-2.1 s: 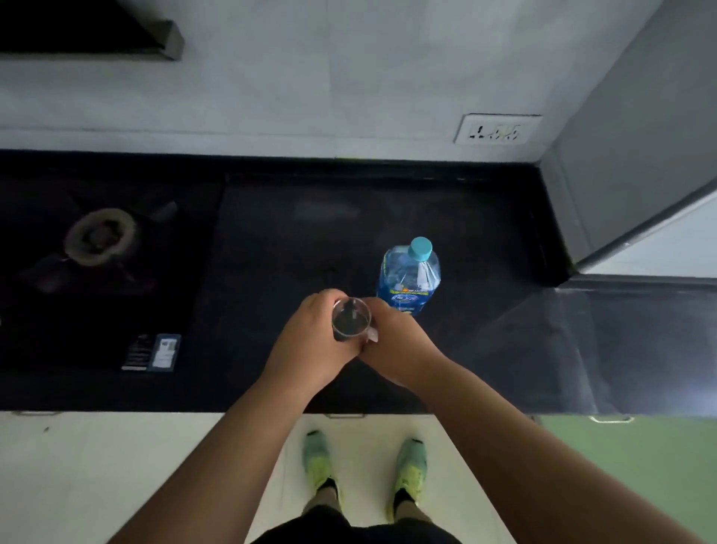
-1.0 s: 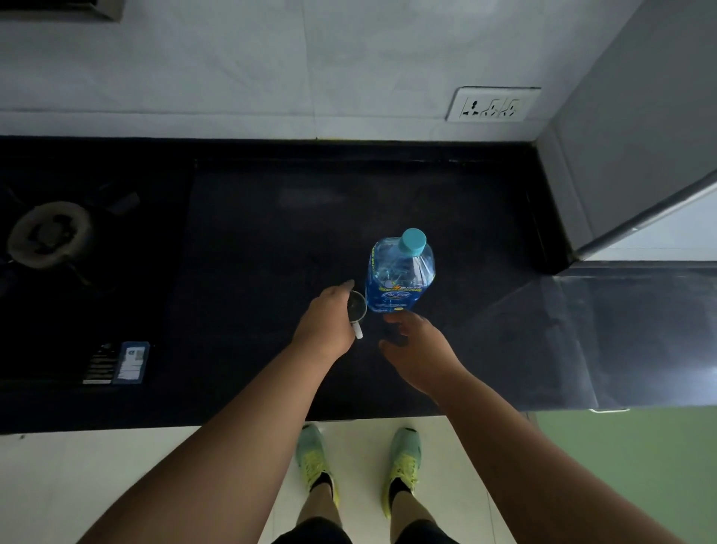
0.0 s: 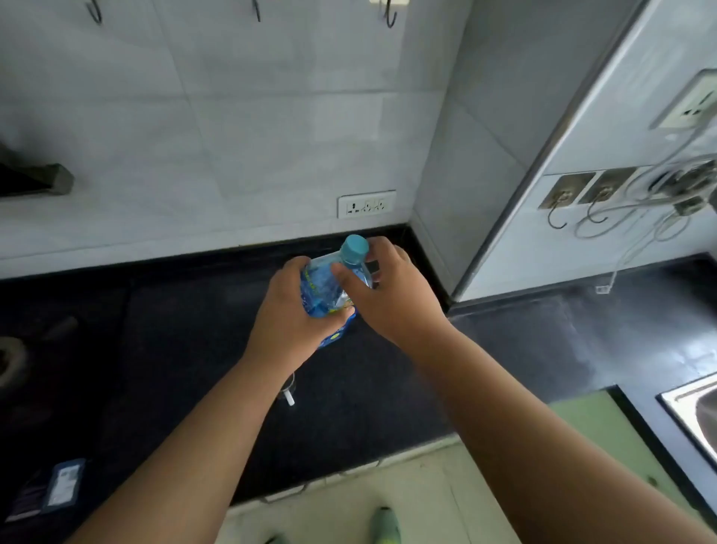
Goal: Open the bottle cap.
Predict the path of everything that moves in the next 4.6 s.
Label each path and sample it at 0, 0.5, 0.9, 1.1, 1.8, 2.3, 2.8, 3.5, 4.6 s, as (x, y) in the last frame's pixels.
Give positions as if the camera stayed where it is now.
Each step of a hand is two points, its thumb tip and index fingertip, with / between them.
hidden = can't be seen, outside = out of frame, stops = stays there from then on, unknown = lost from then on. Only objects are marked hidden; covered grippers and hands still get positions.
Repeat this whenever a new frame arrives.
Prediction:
plastic bottle with blue label: (329, 292) (303, 170) (254, 232) (240, 265) outside outside (67, 273) (123, 308) (327, 314)
light blue bottle cap: (355, 247) (366, 212) (392, 132) (433, 1) hidden hidden hidden (154, 192) (373, 316)
left hand: (349, 314)/(319, 266) (343, 241)/(292, 108) (307, 281)/(264, 112) (279, 309)/(248, 119) unknown
right hand: (335, 267)/(357, 253) (403, 33)/(447, 132) outside/(504, 41) outside/(496, 31) unknown

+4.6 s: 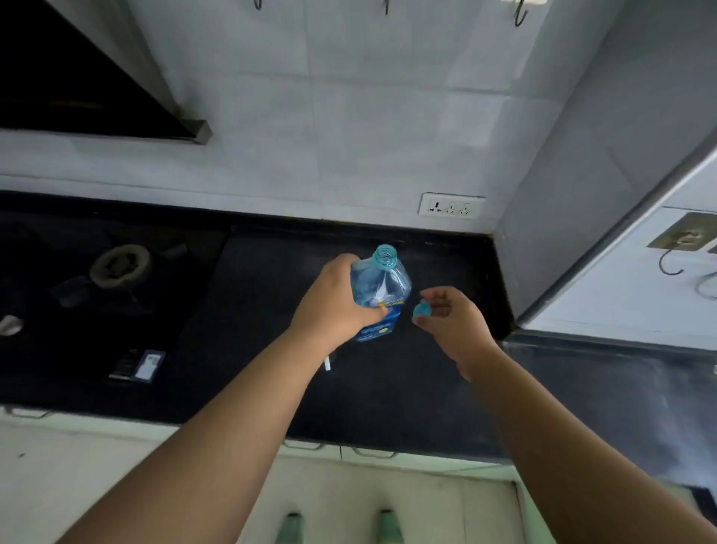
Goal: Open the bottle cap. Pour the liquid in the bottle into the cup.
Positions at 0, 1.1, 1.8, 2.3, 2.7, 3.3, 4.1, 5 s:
small clear glass cup with handle: (328, 358) (324, 344) (322, 305) (296, 234) (279, 259) (260, 263) (257, 269) (266, 275)
plastic bottle with blue label: (379, 294) (377, 336) (387, 293) (429, 195) (438, 187) (420, 146) (392, 76) (409, 89)
light blue bottle cap: (422, 310) hidden (412, 368) stops
left hand: (385, 311)/(365, 269) (338, 359)/(316, 367) (309, 320)/(318, 331) (262, 249)/(276, 280) (243, 268)/(254, 305) (230, 268)/(235, 311) (228, 269)/(234, 311) (237, 276)/(246, 316)
right hand: (412, 320)/(421, 299) (374, 360)/(390, 304) (380, 321)/(403, 267) (438, 234)/(428, 128) (456, 225)/(405, 120) (429, 187)/(355, 114) (387, 117)/(304, 74) (413, 121)/(318, 82)

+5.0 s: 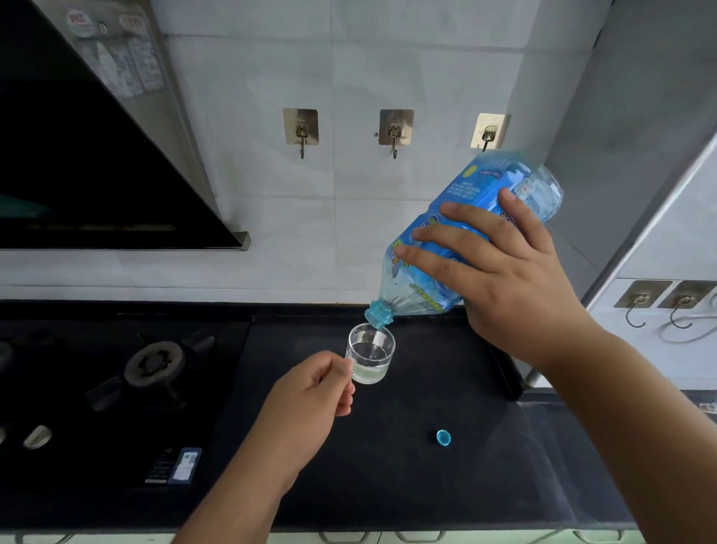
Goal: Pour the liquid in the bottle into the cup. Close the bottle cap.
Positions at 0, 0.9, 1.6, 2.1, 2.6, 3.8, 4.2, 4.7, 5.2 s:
small clear glass cup with handle: (370, 353) (373, 367) (370, 409) (374, 404) (378, 403) hidden (378, 409) stops
plastic bottle with blue label: (468, 237) (449, 335) (412, 433) (400, 432) (400, 433) (403, 409) (402, 366) (373, 358) (339, 358)
light blue bottle cap: (444, 437) (444, 437) (444, 437) (444, 437) (444, 437) (451, 393) (468, 325) (451, 329) (407, 330)
left hand: (343, 357)/(355, 387) (353, 377)/(363, 397) (357, 424)/(365, 433) (361, 414)/(369, 424) (369, 414)/(373, 425) (408, 440)/(391, 387) (410, 397)/(401, 332) (383, 400)/(372, 318) (350, 403)/(339, 316)
right hand: (470, 251)/(413, 234) (440, 363)/(470, 307) (404, 458)/(431, 414) (398, 456)/(414, 413) (398, 459)/(414, 413) (442, 399)/(454, 388) (465, 339)/(464, 317) (440, 344)/(435, 314) (410, 349)/(398, 319)

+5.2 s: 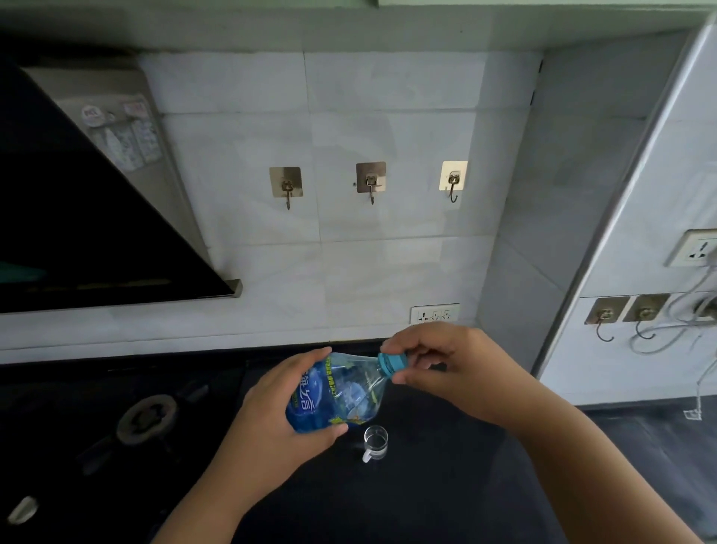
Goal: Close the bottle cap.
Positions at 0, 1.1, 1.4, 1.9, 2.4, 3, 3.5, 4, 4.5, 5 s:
plastic bottle with blue label: (334, 393) (309, 425) (314, 430) (315, 403) (347, 415) (397, 414) (431, 402) outside hidden hidden
light blue bottle cap: (393, 361) (378, 425) (380, 419) (392, 391) hidden hidden (490, 379) outside hidden hidden
left hand: (347, 436)/(332, 353) (317, 471)/(325, 371) (322, 487)/(330, 381) (331, 447)/(333, 356) (356, 471)/(356, 361) (408, 460)/(396, 361) (432, 441)/(415, 358) outside unknown
right hand: (397, 378)/(384, 352) (366, 376)/(402, 416) (393, 371)/(406, 421) (403, 347)/(416, 407) (424, 364)/(440, 413) (463, 358)/(482, 408) (475, 344)/(501, 385) (304, 537)/(299, 538) unknown

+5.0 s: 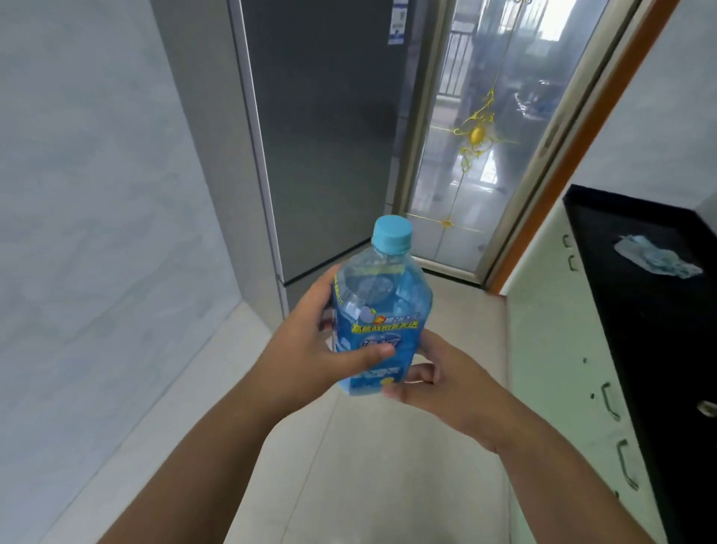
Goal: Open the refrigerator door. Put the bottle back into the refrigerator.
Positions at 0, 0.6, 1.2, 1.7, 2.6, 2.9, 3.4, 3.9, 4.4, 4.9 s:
plastic bottle with blue label: (379, 317) (312, 202) (193, 111) (181, 117) (202, 118) (194, 121) (259, 123) (394, 133) (429, 126) (336, 98)
light blue bottle cap: (392, 233) (290, 126) (158, 42) (149, 52) (182, 54) (175, 58) (249, 64) (401, 77) (440, 76) (336, 53)
dark gray upper refrigerator door: (325, 123) (325, 123) (325, 123) (302, 59) (310, 78) (314, 81) (380, 103) (442, 114) (473, 110) (465, 89)
left hand: (391, 349)/(370, 275) (340, 195)/(299, 163) (207, 114)/(170, 81) (192, 113)/(160, 89) (210, 109)/(184, 88) (202, 111)/(175, 91) (264, 122)/(247, 94) (397, 133)/(390, 110) (439, 122)/(425, 101) (346, 96)/(321, 78)
right hand: (383, 389)/(385, 333) (344, 235)/(325, 204) (240, 142)/(222, 111) (255, 132)/(251, 118) (257, 144)/(246, 120) (249, 142)/(243, 122) (307, 134)/(314, 121) (435, 172)/(436, 165) (467, 165)/(470, 151) (341, 107)/(344, 89)

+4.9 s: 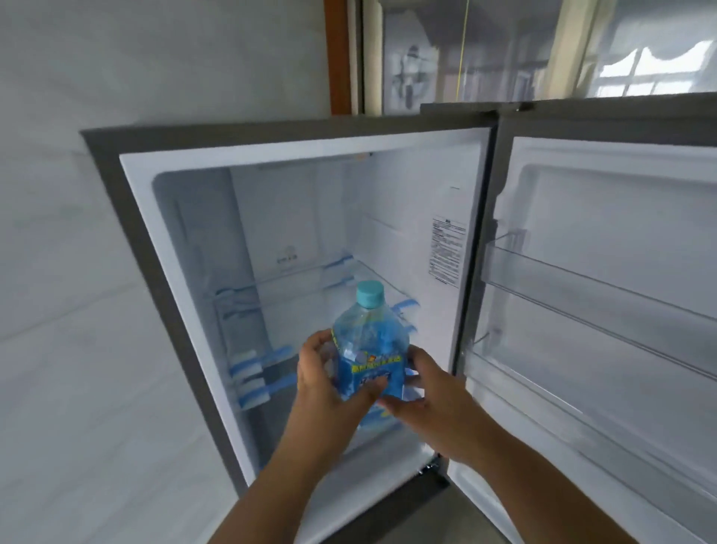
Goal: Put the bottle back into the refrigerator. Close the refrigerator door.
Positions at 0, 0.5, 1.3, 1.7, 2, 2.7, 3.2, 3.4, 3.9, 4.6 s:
plastic bottle with blue label: (371, 357) (284, 296) (256, 275) (261, 283) (261, 283) (261, 283) (261, 283) (261, 283) (261, 283) hidden
light blue bottle cap: (370, 293) (271, 249) (246, 231) (246, 232) (246, 232) (246, 232) (246, 232) (246, 232) (246, 232) hidden
dark gray upper refrigerator door: (605, 325) (605, 325) (605, 325) (605, 325) (605, 325) (605, 325) outside outside (684, 510) (376, 359)
left hand: (385, 381)/(338, 337) (289, 322)/(267, 295) (264, 294)/(241, 270) (362, 320)/(370, 311) (468, 372)/(479, 366) outside outside outside outside/(491, 543) outside/(230, 540)
right hand: (375, 396)/(385, 351) (309, 312)/(306, 298) (280, 292)/(287, 266) (389, 313)/(388, 296) (478, 370)/(473, 352) outside outside outside outside outside/(294, 503)

